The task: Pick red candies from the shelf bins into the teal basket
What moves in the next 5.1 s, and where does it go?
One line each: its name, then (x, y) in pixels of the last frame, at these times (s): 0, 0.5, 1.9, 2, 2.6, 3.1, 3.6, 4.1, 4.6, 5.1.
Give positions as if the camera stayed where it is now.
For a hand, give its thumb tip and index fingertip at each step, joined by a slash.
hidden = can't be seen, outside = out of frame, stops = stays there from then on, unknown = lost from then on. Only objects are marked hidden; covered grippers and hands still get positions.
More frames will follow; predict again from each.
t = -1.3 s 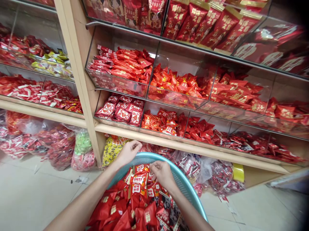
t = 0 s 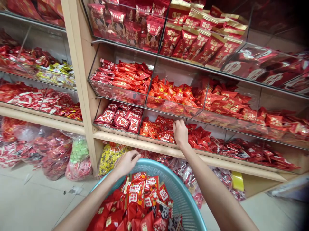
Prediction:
red-orange candy packet with white label: hidden (157, 149) (157, 192) (157, 196) (153, 200) stops
red-orange candy packet with white label: hidden hidden hidden hidden hidden hidden hidden (166, 139) (146, 158) (147, 160)
right hand: (175, 123)/(173, 124) (166, 147)/(165, 148) (164, 181)/(166, 187) (163, 185)/(166, 191) (159, 188)/(161, 194) (174, 145)/(174, 147) (174, 131)/(175, 134) (170, 140)/(168, 144) (156, 172)/(149, 166) (157, 166)/(154, 163)

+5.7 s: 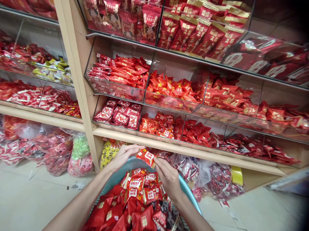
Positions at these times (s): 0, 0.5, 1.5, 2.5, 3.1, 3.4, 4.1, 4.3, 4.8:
red-orange candy packet with white label: (147, 157) (147, 161) (152, 172) (154, 174) stops
red-orange candy packet with white label: hidden hidden hidden hidden hidden hidden hidden (168, 126) (162, 157)
left hand: (138, 150)/(144, 148) (142, 153)/(143, 141) (142, 154)/(142, 152) (142, 155)/(142, 156) stops
right hand: (158, 167)/(152, 158) (157, 162)/(156, 159) (159, 168)/(163, 174) (160, 175)/(162, 183) (170, 129)/(167, 127) (167, 126)/(166, 127) (167, 127)/(164, 125) (169, 124)/(166, 122) (170, 150)/(168, 140)

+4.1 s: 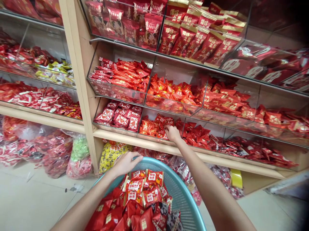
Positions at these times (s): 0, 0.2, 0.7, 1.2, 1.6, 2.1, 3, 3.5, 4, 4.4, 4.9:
red-orange candy packet with white label: hidden (168, 128) (162, 159) (146, 192) stops
red-orange candy packet with white label: hidden hidden hidden hidden hidden hidden hidden hidden (154, 156) (144, 167) (146, 167)
right hand: (167, 130)/(164, 127) (169, 127)/(166, 125) (170, 153)/(168, 143) (156, 185)/(154, 184) (158, 192)/(154, 191) (160, 183)/(159, 185) (170, 136)/(170, 133) unknown

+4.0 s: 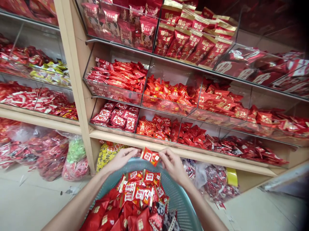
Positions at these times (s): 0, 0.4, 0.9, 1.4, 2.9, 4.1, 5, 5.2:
red-orange candy packet with white label: (151, 156) (141, 167) (142, 168) (141, 165) (144, 172) stops
left hand: (138, 152)/(142, 154) (139, 156)/(138, 160) (140, 158)/(139, 161) (140, 157)/(138, 160) (139, 153)/(138, 160) stops
right hand: (161, 153)/(160, 158) (151, 164)/(151, 171) (152, 166)/(153, 171) (151, 166)/(152, 170) (152, 167)/(154, 170) (157, 136)/(157, 135) stops

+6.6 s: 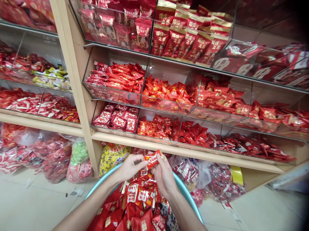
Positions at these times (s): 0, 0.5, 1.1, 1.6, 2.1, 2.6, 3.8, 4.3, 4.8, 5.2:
red-orange candy packet with white label: (153, 159) (148, 158) (149, 160) (147, 179) (148, 163) (148, 186) (148, 188) (144, 190) stops
left hand: (149, 162)/(146, 170) (144, 158)/(140, 164) (142, 159)/(141, 164) (149, 169)/(147, 173) (143, 154)/(142, 157) (142, 183)/(136, 189) (140, 152)/(140, 156) (141, 159)/(143, 160) stops
right hand: (158, 155)/(156, 153) (158, 156)/(157, 161) (159, 157)/(157, 161) (149, 169)/(151, 174) (148, 171)/(147, 173) (155, 182)/(160, 191) (153, 177)/(163, 190) (161, 141)/(165, 145) (159, 141)/(164, 136) (162, 139)/(164, 136)

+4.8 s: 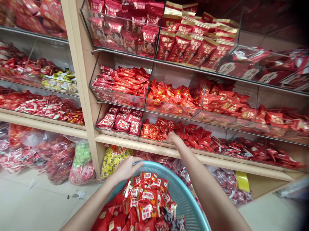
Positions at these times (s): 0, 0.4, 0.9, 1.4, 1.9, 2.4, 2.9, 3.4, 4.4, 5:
red-orange candy packet with white label: hidden hidden (169, 132) (153, 159) (146, 163) (144, 172) (144, 188) (152, 167) (140, 187) (136, 196)
left hand: (144, 163)/(145, 164) (144, 163)/(145, 164) (144, 163)/(145, 164) (143, 155)/(146, 154) (141, 149)/(147, 148) (148, 160)/(150, 155) (154, 175)/(155, 163) (148, 166)/(144, 169) (142, 154)/(140, 160) (144, 162)/(142, 165)
right hand: (162, 144)/(167, 139) (165, 142)/(167, 139) (173, 131)/(173, 132) (164, 157)/(164, 160) (156, 175)/(151, 174) (156, 169)/(156, 163) (152, 173)/(153, 178) (163, 163)/(161, 167) (146, 184)/(149, 186) (144, 190)/(146, 194)

